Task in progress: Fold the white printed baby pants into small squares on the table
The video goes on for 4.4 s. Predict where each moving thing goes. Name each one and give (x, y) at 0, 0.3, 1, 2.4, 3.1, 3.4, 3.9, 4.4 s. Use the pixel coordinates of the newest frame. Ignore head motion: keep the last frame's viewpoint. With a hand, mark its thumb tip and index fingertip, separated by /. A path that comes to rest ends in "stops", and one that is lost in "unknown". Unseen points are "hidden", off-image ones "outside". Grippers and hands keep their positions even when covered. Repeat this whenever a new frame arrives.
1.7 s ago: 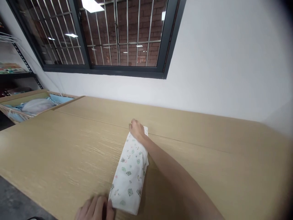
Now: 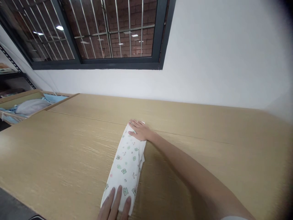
white printed baby pants: (127, 165) (127, 165) (140, 169) (148, 182) (143, 158) (146, 157) stops
right hand: (128, 132)/(128, 123) (129, 132)/(128, 123) (136, 141)/(131, 130) outside (143, 135)/(144, 132) (143, 135)/(143, 123) (131, 187)/(121, 171) (136, 148)/(129, 137)

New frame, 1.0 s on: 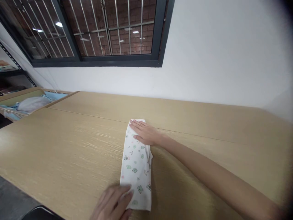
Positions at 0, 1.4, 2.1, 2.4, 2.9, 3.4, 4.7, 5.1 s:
white printed baby pants: (137, 164) (143, 174) (140, 152) (142, 151) (142, 151) (142, 151) (143, 145) (141, 138)
left hand: (126, 204)/(131, 195) (127, 218)/(128, 203) (131, 131)/(131, 129) (144, 163)/(144, 150) (147, 190)/(143, 174) (150, 189)/(145, 167) (133, 148)/(130, 145) (128, 135)/(127, 137)
right hand: (134, 137)/(129, 127) (161, 212)/(149, 208) (141, 132)/(142, 129) (141, 131)/(140, 119) (128, 180)/(118, 165) (133, 144)/(127, 134) (148, 139)/(148, 142) (145, 131)/(146, 133)

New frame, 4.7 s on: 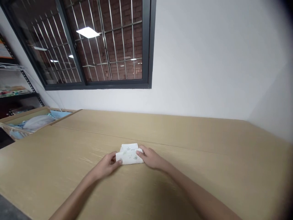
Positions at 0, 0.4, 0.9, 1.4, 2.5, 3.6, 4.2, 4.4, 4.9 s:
white printed baby pants: (130, 155) (131, 151) (132, 149) (132, 149) (131, 149) (137, 152) (135, 149) stops
left hand: (123, 160)/(122, 159) (122, 149)/(120, 151) (133, 153)/(132, 141) (132, 159)/(132, 144) (126, 158)/(128, 146) (131, 160)/(132, 152) (145, 179)/(147, 167) (145, 179)/(147, 166) (145, 180)/(147, 163)
right hand: (137, 151)/(138, 155) (137, 144)/(138, 146) (134, 145)/(132, 140) (129, 154)/(129, 142) (138, 156)/(132, 146) (140, 141)/(144, 138) (127, 162)/(120, 158) (129, 160)/(125, 155) (138, 148)/(134, 142)

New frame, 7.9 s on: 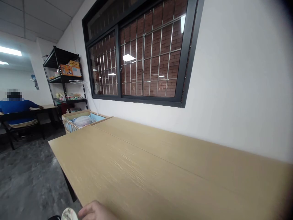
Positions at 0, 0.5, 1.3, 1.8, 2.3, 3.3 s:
white printed baby pants: hidden (103, 216) (167, 199) (166, 193) (164, 186) (165, 188)

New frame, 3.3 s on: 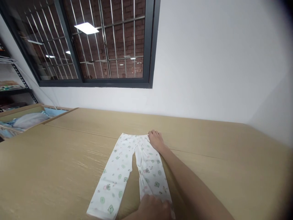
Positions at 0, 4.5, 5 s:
white printed baby pants: (136, 166) (121, 180) (125, 184)
right hand: (150, 135)/(149, 135) (121, 146)/(120, 136) (120, 147)/(119, 138)

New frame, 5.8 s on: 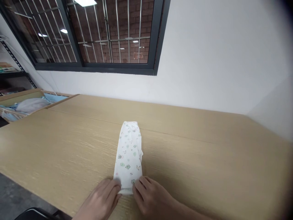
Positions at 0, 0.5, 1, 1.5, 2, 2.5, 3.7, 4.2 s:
white printed baby pants: (129, 157) (133, 164) (132, 145) (131, 142) (131, 142) (131, 142) (131, 141) (131, 138)
right hand: (138, 194)/(135, 195) (152, 190)/(141, 187) (136, 126)/(133, 125) (122, 144)/(117, 137) (120, 159)/(113, 152) (122, 145)/(118, 137) (142, 163)/(137, 148) (140, 141)/(139, 145)

